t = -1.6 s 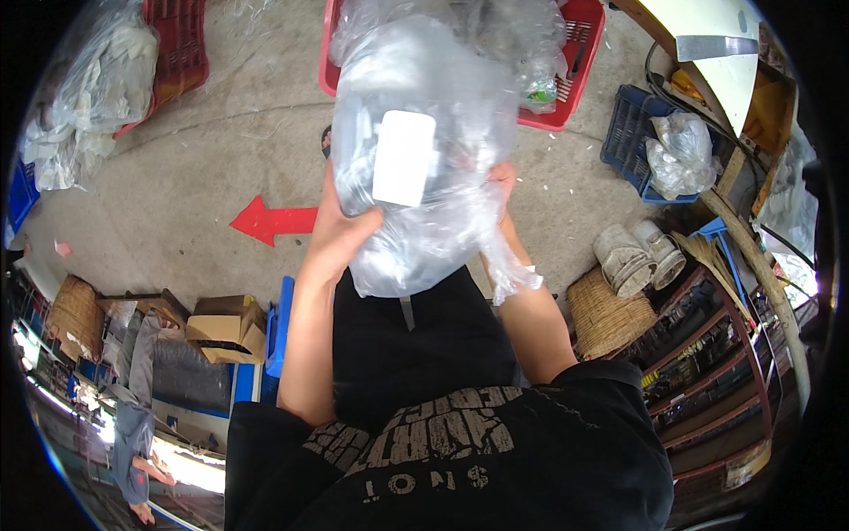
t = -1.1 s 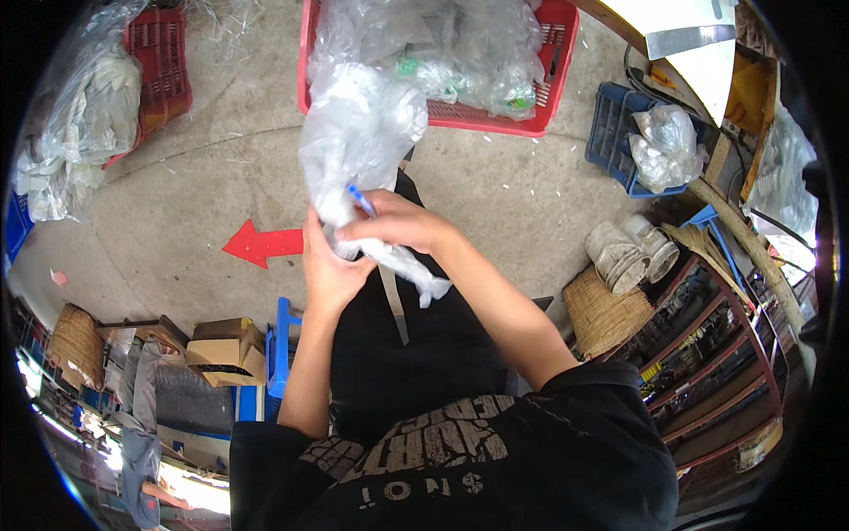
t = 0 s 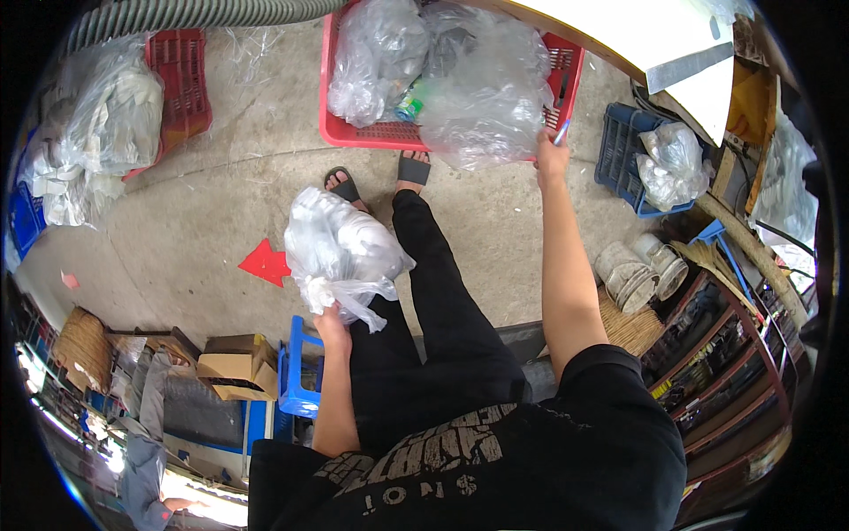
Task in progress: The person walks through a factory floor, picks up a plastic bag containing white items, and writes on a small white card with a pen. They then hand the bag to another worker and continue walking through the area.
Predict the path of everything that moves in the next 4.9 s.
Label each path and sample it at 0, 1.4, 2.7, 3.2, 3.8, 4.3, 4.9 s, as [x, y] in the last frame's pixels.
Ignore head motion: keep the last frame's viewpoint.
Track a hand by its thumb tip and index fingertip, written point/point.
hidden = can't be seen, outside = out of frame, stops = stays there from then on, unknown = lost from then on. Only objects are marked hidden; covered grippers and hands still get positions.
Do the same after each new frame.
knotted clear plastic bag of white items: [342, 250] [350, 240] [360, 191] [371, 184] [375, 184] [372, 186] [335, 191]
blue ballpoint pen: [561, 134] [390, 61] hidden [543, 237] [538, 231] [542, 215] [498, 130]
round clear plastic bag of gray-white pieces: [375, 60] [371, 56] [438, 199] [473, 181] [474, 181] [464, 172] [409, 63]
loose crumpled clear plastic bag: [484, 93] [455, 66] stops
left hand: [334, 301]/[330, 290] [358, 297]/[357, 293] [391, 215]/[418, 204] [417, 213]/[439, 202] [418, 213]/[440, 203] [401, 220]/[420, 215] [407, 275]/[391, 292]
right hand: [539, 131]/[538, 130] [368, 73]/[372, 81] [520, 259]/[490, 259] [531, 243]/[531, 249] [529, 241]/[529, 246] [530, 221]/[526, 231] [481, 142]/[467, 126]

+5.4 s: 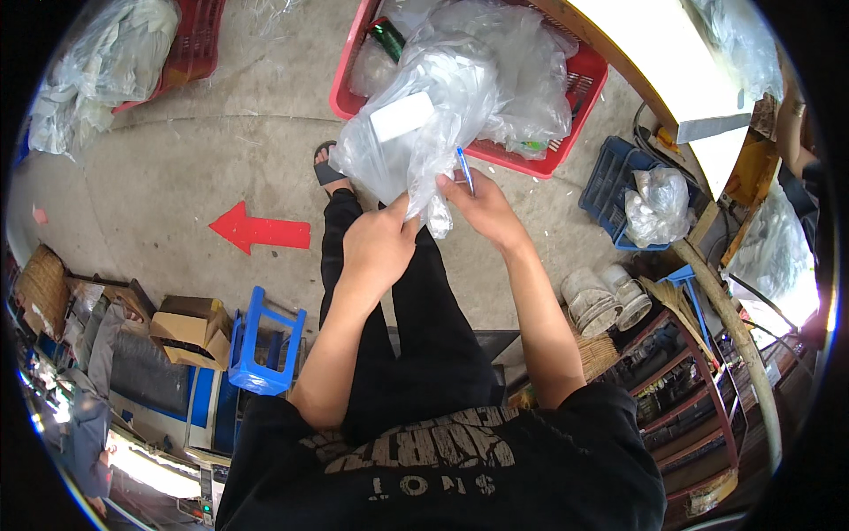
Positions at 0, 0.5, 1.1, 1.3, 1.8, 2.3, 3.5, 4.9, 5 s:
knotted clear plastic bag of white items: [414, 126] [400, 118] [400, 118] [400, 120] [420, 139] [405, 130] [405, 104] [412, 123] [413, 123]
blue ballpoint pen: [466, 170] [517, 288] [459, 157] [450, 141] [553, 138] [495, 168] [365, 84] [507, 177] [513, 182]
small white card: [401, 115] [367, 101] [361, 97] [357, 97] [365, 104] [358, 100] hidden [364, 190] [364, 189]
left hand: [414, 218]/[411, 202] [392, 183]/[385, 180] [415, 199]/[403, 191] [366, 190]/[360, 189] [388, 222]/[370, 210] [396, 234]/[413, 218] [387, 224]/[394, 213] [395, 177]/[409, 160] [394, 179]/[408, 161]
right hand: [441, 185]/[446, 180] [483, 305]/[497, 314] [474, 169]/[453, 146] [484, 149]/[462, 132] [533, 146]/[530, 135] [471, 169]/[451, 167] [391, 97]/[391, 102] [500, 174]/[487, 191] [509, 174]/[489, 189]

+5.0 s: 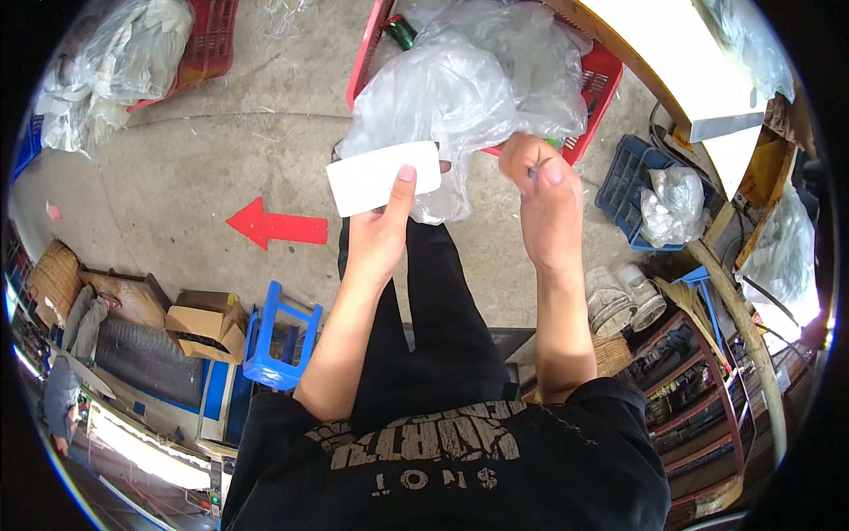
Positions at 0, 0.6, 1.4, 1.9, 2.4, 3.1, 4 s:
knotted clear plastic bag of white items: [431, 113] [433, 102] [432, 104] [431, 105] [444, 101] [464, 95] [571, 288]
blue ballpoint pen: [532, 171] [519, 197] [489, 198] [489, 201] [484, 201] [558, 181] [698, 242]
small white card: [383, 178] [384, 169] [381, 173] [379, 174] [383, 167] [389, 154] [672, 216]
right hand: [528, 163]/[507, 178] [482, 130]/[472, 162] [461, 131]/[457, 154] [463, 134]/[455, 156] [458, 135]/[452, 157] [508, 154]/[498, 149] [671, 250]/[665, 243]

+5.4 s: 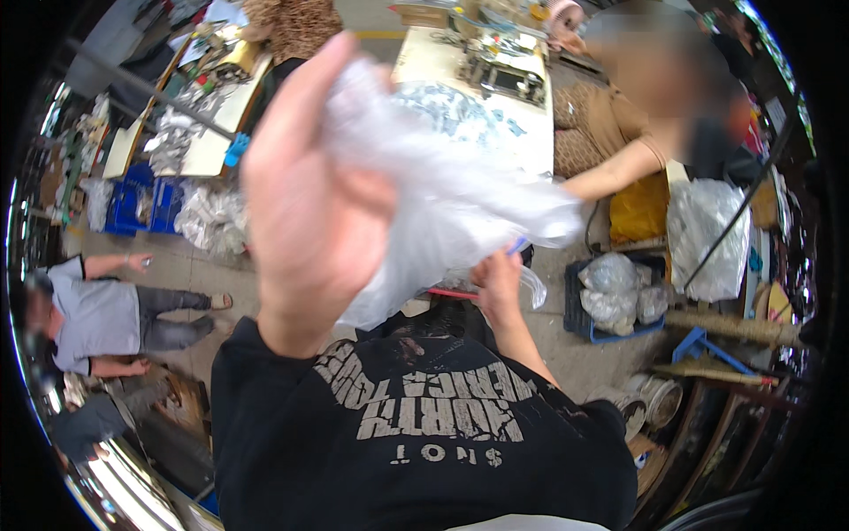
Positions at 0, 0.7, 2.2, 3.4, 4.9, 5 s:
knotted clear plastic bag of white items: [431, 199] [494, 130] [577, 110] stops
blue ballpoint pen: [515, 248] [551, 236] [447, 276] [534, 368] [526, 342] [526, 345]
left hand: [315, 58]/[350, 72] [425, 4]/[455, 19] unknown
right hand: [489, 243]/[490, 245] [530, 222]/[525, 229] [430, 277]/[427, 287] [528, 377]/[525, 379] [523, 355]/[521, 355] [524, 358]/[522, 359]

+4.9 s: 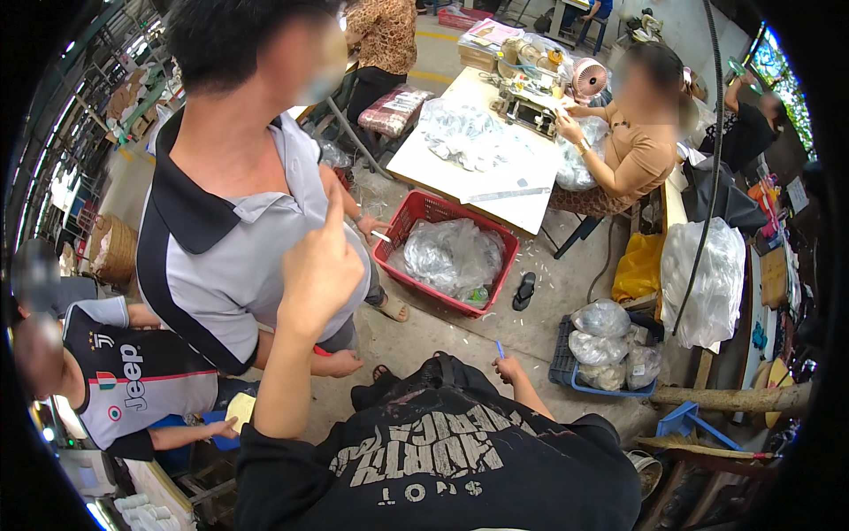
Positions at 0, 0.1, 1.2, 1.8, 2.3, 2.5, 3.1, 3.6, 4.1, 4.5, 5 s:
blue ballpoint pen: [500, 350] [499, 354] [492, 342] [488, 341] [414, 310] [373, 302] [367, 291] [297, 233] [257, 231] [265, 230] [317, 316]
left hand: [343, 251]/[343, 199] [346, 289]/[354, 254] [372, 466]/[371, 452] [366, 458]/[363, 449] [322, 453]/[324, 453] [294, 447]/[295, 447] [250, 403]/[252, 404] [202, 333]/[203, 334] [172, 290]/[174, 289] [168, 260]/[172, 258] [191, 243]/[198, 241]
right hand: [494, 362]/[492, 364] [494, 367]/[492, 369] [490, 355]/[490, 356] [484, 354]/[486, 358] [416, 324]/[420, 326] [375, 314]/[380, 316] [366, 305]/[371, 308] [298, 243]/[306, 247] [257, 237]/[262, 241] [257, 237]/[263, 241] [307, 320]/[305, 325]

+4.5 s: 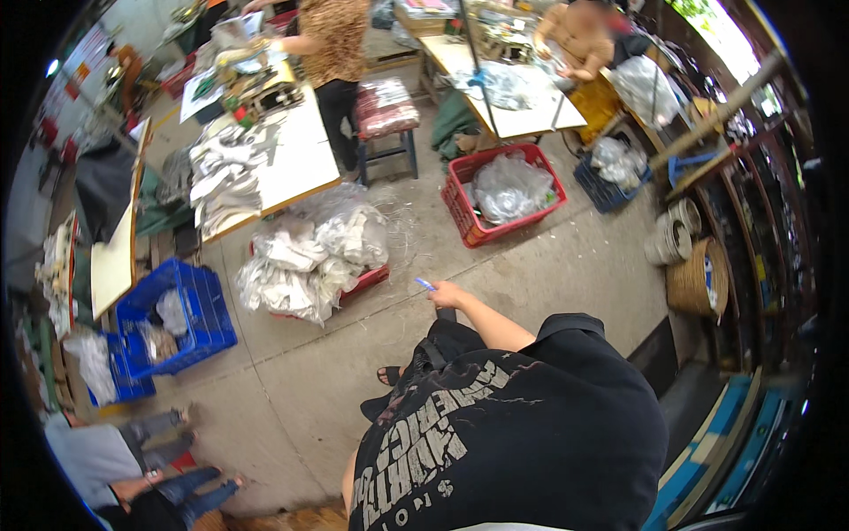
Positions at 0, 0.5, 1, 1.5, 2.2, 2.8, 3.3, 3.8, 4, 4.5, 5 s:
blue ballpoint pen: [426, 284] [528, 295] [549, 252] [562, 208] [556, 154] [551, 152] [545, 145] [550, 144] [551, 143] [556, 139] [571, 127]
small white card: hidden [543, 123] [543, 123] [543, 123] [543, 123] [543, 123] [543, 123] [550, 127] [551, 126] [554, 120] [569, 107]
left hand: [379, 442]/[373, 435] [407, 379]/[402, 369] [463, 280]/[454, 280] [506, 170]/[498, 175] [572, 197]/[568, 206] [571, 177]/[568, 185] [570, 174]/[569, 183] [572, 175]/[570, 184] [572, 174]/[570, 183] [574, 177]/[572, 184] [576, 150]/[569, 154]
right hand: [429, 297]/[430, 298] [526, 306]/[526, 313] [545, 259]/[543, 263] [559, 212]/[556, 217] [558, 155]/[558, 157] [556, 154]/[554, 154] [543, 149]/[542, 156] [544, 148]/[543, 153] [545, 147]/[544, 152] [548, 143]/[547, 147] [565, 132]/[564, 136]

